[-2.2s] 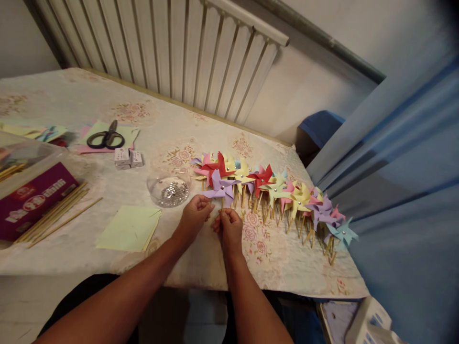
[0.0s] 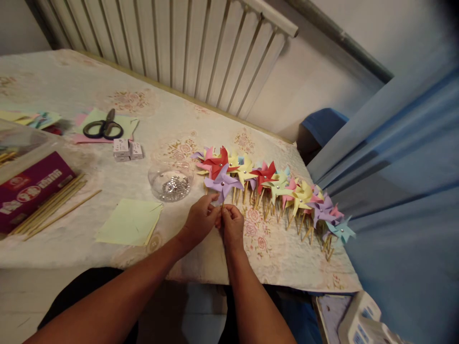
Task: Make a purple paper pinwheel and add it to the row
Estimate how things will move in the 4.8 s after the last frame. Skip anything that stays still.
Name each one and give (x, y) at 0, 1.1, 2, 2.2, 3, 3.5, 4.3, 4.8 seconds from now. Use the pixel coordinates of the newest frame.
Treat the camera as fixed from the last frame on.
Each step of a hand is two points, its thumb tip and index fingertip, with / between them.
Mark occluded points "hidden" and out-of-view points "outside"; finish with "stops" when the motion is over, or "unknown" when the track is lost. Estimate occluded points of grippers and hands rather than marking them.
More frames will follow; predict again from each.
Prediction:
purple paper pinwheel on a wooden stick: (223, 183) (224, 183) (219, 184) (220, 184) (218, 184) (215, 185) stops
left hand: (218, 208)/(219, 197) (206, 198)/(203, 183) (206, 196)/(211, 183) (209, 196)/(212, 184) (203, 190)/(203, 192) (208, 194)/(206, 196) (217, 198)/(212, 202) (219, 200)/(215, 207)

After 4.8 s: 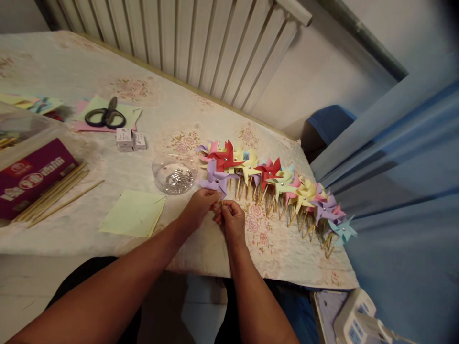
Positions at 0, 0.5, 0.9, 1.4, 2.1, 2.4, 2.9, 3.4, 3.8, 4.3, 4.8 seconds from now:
left hand: (223, 195)/(219, 201) (219, 195)/(212, 195) (209, 189)/(207, 180) (209, 188)/(211, 188) (205, 188)/(211, 185) (204, 189)/(211, 186) (210, 195)/(217, 192) (217, 199)/(223, 195) (209, 195)/(213, 193) (207, 193)/(214, 175) (209, 195)/(215, 186)

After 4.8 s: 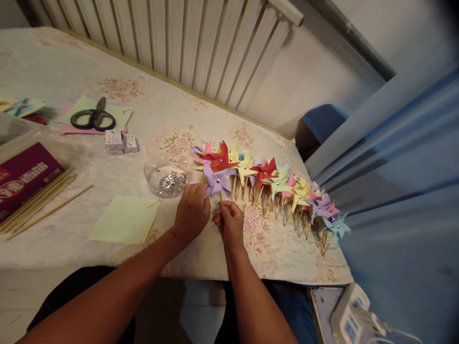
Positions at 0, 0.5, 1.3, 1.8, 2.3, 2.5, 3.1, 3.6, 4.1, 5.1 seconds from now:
left hand: (205, 198)/(210, 188) (210, 206)/(215, 194) (209, 207)/(213, 206) (200, 198)/(202, 176) (201, 196)/(205, 179) (201, 197)/(206, 183) (210, 207)/(214, 196) (213, 208)/(215, 198) (202, 198)/(196, 177) (209, 191)/(206, 181)

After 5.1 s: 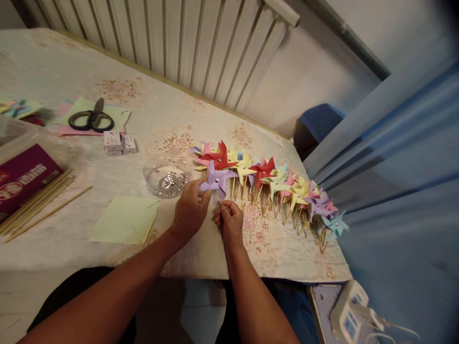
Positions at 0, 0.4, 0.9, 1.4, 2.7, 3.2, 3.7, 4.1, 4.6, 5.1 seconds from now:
purple paper pinwheel on a wooden stick: (217, 180) (215, 180) (214, 180) (214, 181) (212, 183) (205, 183) stops
left hand: (208, 191)/(205, 180) (201, 188)/(204, 184) (205, 193)/(208, 191) (210, 201)/(214, 195) (213, 194)/(211, 193) (209, 190)/(206, 185) (208, 188)/(205, 185) (209, 189)/(205, 184) (207, 188)/(203, 185) (208, 187)/(208, 187)
right hand: (220, 206)/(221, 205) (220, 206)/(220, 205) (220, 206)/(219, 206) (219, 205)/(218, 206) (218, 206)/(217, 206) (213, 208)/(213, 209) stops

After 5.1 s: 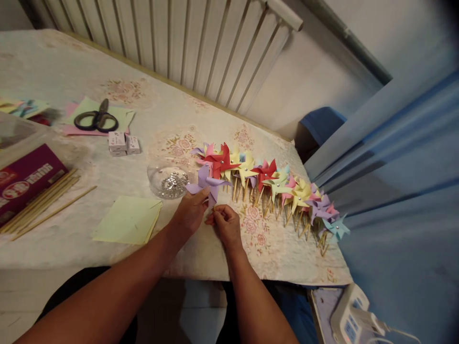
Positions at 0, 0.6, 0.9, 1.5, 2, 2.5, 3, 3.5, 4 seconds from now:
purple paper pinwheel on a wooden stick: (206, 184) (215, 183) (213, 183) (213, 183) (214, 182) (216, 182) (219, 184) (236, 192) (240, 213)
left hand: (212, 188)/(211, 188) (226, 208)/(223, 206) (225, 205)/(220, 209) (224, 206)/(219, 209) (223, 204)/(219, 207) (222, 204)/(219, 207) (221, 205)/(217, 209) (199, 227)/(204, 225) (182, 235)/(185, 233)
right hand: (214, 211)/(214, 212) (217, 208)/(217, 211) (216, 208)/(215, 212) (214, 209)/(214, 214) (214, 210)/(212, 214) (214, 210)/(212, 214) (214, 211)/(212, 215) (224, 219)/(224, 221) (229, 242)/(227, 242)

